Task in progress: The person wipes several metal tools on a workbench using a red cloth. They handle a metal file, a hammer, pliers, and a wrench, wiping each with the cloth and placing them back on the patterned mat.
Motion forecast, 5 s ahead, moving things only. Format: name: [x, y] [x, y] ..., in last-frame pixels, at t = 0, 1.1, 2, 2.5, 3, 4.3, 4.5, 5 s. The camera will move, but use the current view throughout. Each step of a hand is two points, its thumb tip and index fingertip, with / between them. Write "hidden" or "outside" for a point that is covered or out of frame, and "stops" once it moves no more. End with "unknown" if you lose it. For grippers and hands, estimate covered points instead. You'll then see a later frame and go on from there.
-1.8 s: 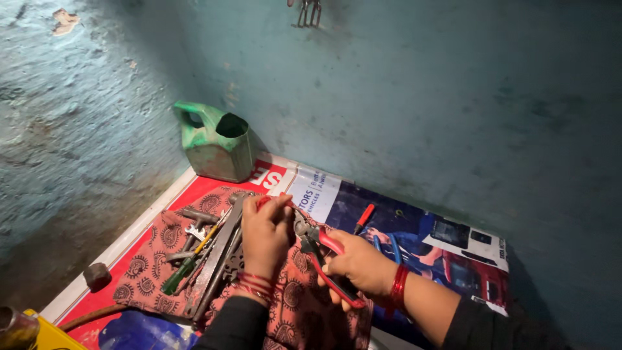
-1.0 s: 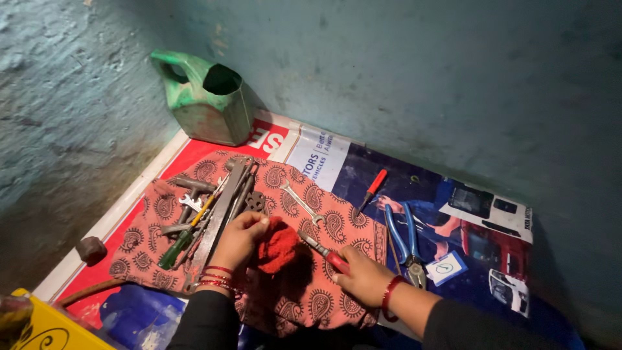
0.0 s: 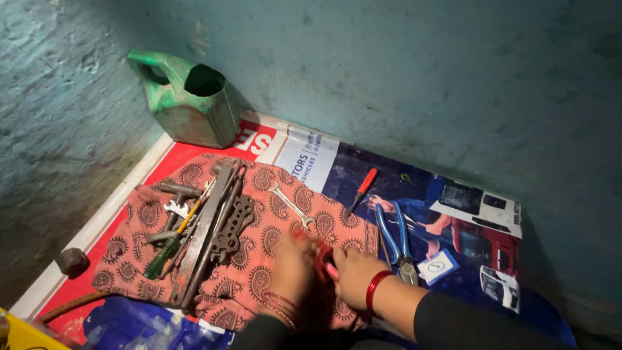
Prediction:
red-handled pliers: [330, 268] [332, 262] [329, 256] [336, 252] [322, 231] [330, 220] [348, 216] [339, 208]
red wiping cloth: [313, 247] [283, 247] [267, 241] [295, 244] [289, 207] [279, 226] [235, 231] [298, 229]
left hand: [311, 246]/[316, 238] [278, 234]/[277, 223] [264, 230]/[264, 212] [297, 240]/[303, 218] [285, 206]/[281, 205] [269, 220]/[260, 211] [229, 227]/[223, 213] [296, 228]/[283, 208]
right hand: [336, 280]/[342, 259] [352, 289]/[363, 269] [354, 291]/[356, 277] [353, 285]/[350, 279] [323, 255]/[338, 247] [342, 249]/[334, 238] [355, 249]/[345, 227] [345, 248]/[344, 239]

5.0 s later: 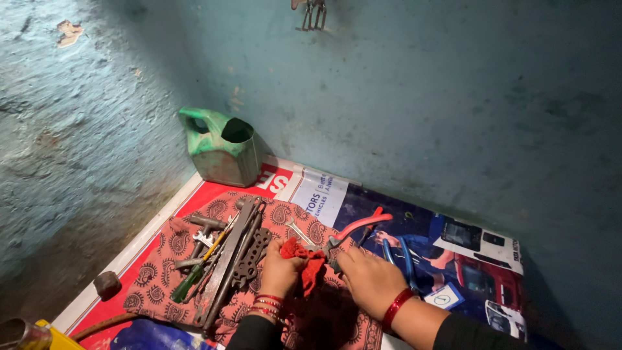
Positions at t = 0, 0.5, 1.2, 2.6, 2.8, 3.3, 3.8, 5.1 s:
red-handled pliers: [342, 239] [347, 251] [342, 280] [309, 227] stops
red wiping cloth: [306, 262] [303, 251] [318, 247] [305, 290] [304, 290] [304, 289] [302, 288] [288, 271]
silver open-ended wrench: [300, 232] [300, 232] [300, 232] [300, 232] [300, 232] [300, 232] [324, 262] [312, 285]
left hand: [305, 260]/[294, 242] [296, 237]/[296, 232] [304, 231]/[307, 225] [295, 272]/[294, 269] [296, 271]/[294, 269] [292, 272]/[291, 269] [294, 270]/[291, 268] [292, 274]/[288, 262]
right hand: [347, 275]/[346, 266] [336, 276]/[333, 265] [333, 291]/[338, 297] [317, 246]/[320, 230] [318, 243]/[317, 226] [324, 260]/[316, 248] [353, 276]/[351, 271] [328, 291]/[321, 288]

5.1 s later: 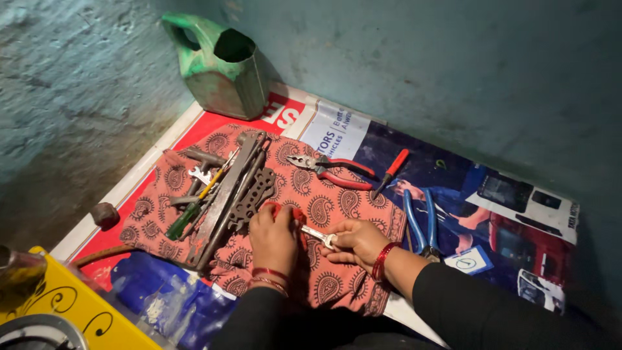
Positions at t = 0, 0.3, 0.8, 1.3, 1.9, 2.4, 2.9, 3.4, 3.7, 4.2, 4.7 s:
red wiping cloth: [290, 216] [328, 233] [324, 230] [301, 223] [302, 224] [297, 228] [293, 233] [288, 237] [277, 208] [340, 241] hidden
silver open-ended wrench: [315, 234] [294, 225] [294, 225] [308, 231] [308, 230] [308, 229] [306, 230] [311, 231] [311, 229] [307, 226] [303, 224]
left hand: [294, 219]/[290, 206] [329, 248]/[330, 234] [326, 240]/[325, 237] [296, 225]/[295, 223] [299, 228]/[295, 225] [295, 226]/[291, 226] [279, 224]/[278, 223] [291, 222]/[294, 213] [267, 187]/[267, 180] [336, 259]/[342, 250] [339, 251]/[341, 246]
right hand: [336, 238]/[328, 234] [335, 234]/[328, 229] [337, 235]/[327, 233] [337, 238]/[330, 234] [337, 234]/[329, 232] [339, 235]/[333, 231] [338, 234]/[332, 233] [335, 247]/[333, 231] [341, 251]/[342, 233] [355, 249]/[348, 232] [357, 255]/[346, 233]

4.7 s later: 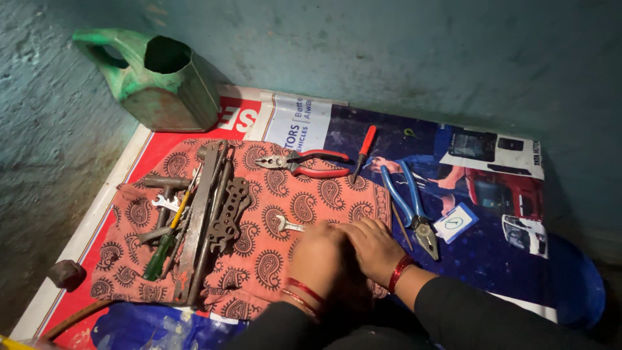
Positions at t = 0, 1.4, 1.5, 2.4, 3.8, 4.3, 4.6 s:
red wiping cloth: hidden hidden [294, 210] [342, 211] hidden hidden [346, 207]
silver open-ended wrench: [296, 227] [326, 224] [324, 223] [305, 210] [297, 211] [321, 215] [301, 210]
left hand: [337, 245]/[338, 240] [293, 217]/[298, 211] [287, 211]/[291, 204] [330, 215]/[330, 214] [341, 211]/[342, 208] [294, 202]/[291, 200] [345, 216]/[340, 206]
right hand: [355, 245]/[340, 226] [346, 233]/[354, 232] [343, 230]/[348, 228] [351, 220]/[336, 210] stops

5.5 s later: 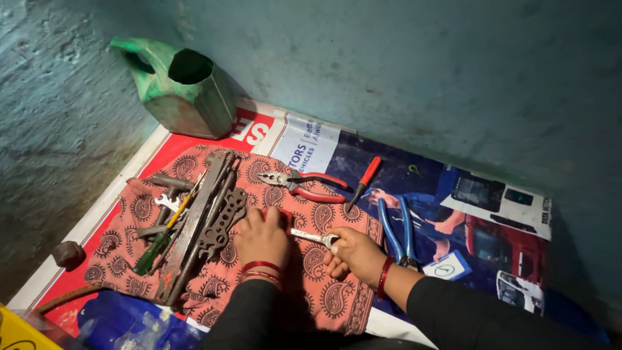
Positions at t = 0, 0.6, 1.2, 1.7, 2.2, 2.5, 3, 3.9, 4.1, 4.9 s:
red wiping cloth: [284, 218] [322, 224] [323, 235] hidden hidden hidden [314, 240] [277, 217] [326, 235] [313, 221]
silver open-ended wrench: [307, 236] [306, 233] [291, 230] [308, 238] [300, 235] [297, 240] [324, 243] [310, 241] [294, 232] [329, 245]
left hand: [273, 223]/[271, 216] [315, 234]/[310, 225] [322, 244]/[321, 233] [273, 224]/[272, 215] [261, 220]/[259, 215] [260, 223]/[258, 218] [309, 228]/[308, 215] [283, 224]/[281, 221] [331, 244]/[328, 238] [314, 237]/[311, 230]
right hand: [334, 248]/[326, 234] [337, 246]/[327, 232] [338, 249]/[325, 233] [334, 249]/[325, 238] [332, 248]/[322, 234] [329, 257]/[326, 256] [329, 251]/[333, 258] [328, 252]/[328, 245] [342, 246]/[337, 246] [333, 255]/[334, 258]

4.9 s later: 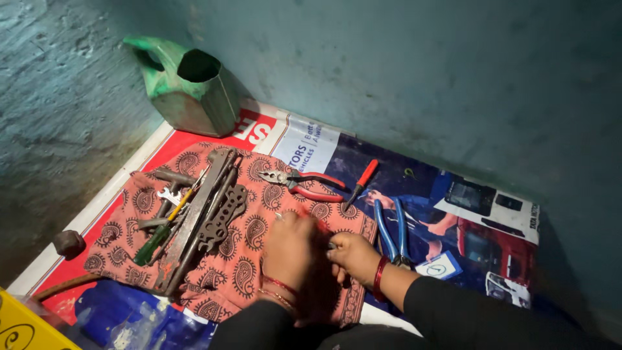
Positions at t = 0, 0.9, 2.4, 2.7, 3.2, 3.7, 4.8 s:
red wiping cloth: [311, 220] [301, 221] [280, 191] [308, 234] [277, 215] [306, 234] [299, 215]
silver open-ended wrench: [326, 244] [317, 231] [307, 231] [321, 237] [304, 242] [329, 245] [284, 180]
left hand: [311, 236]/[309, 229] [309, 235]/[304, 231] [280, 211]/[286, 209] [304, 223]/[308, 215] [277, 226]/[279, 224] [306, 244]/[308, 244] [294, 201]/[298, 195]
right hand: [328, 254]/[329, 257] [342, 235]/[335, 247] [323, 247]/[332, 250] [332, 244]/[331, 259] [324, 250]/[323, 269] [341, 258]/[337, 270] [317, 243]/[321, 211]

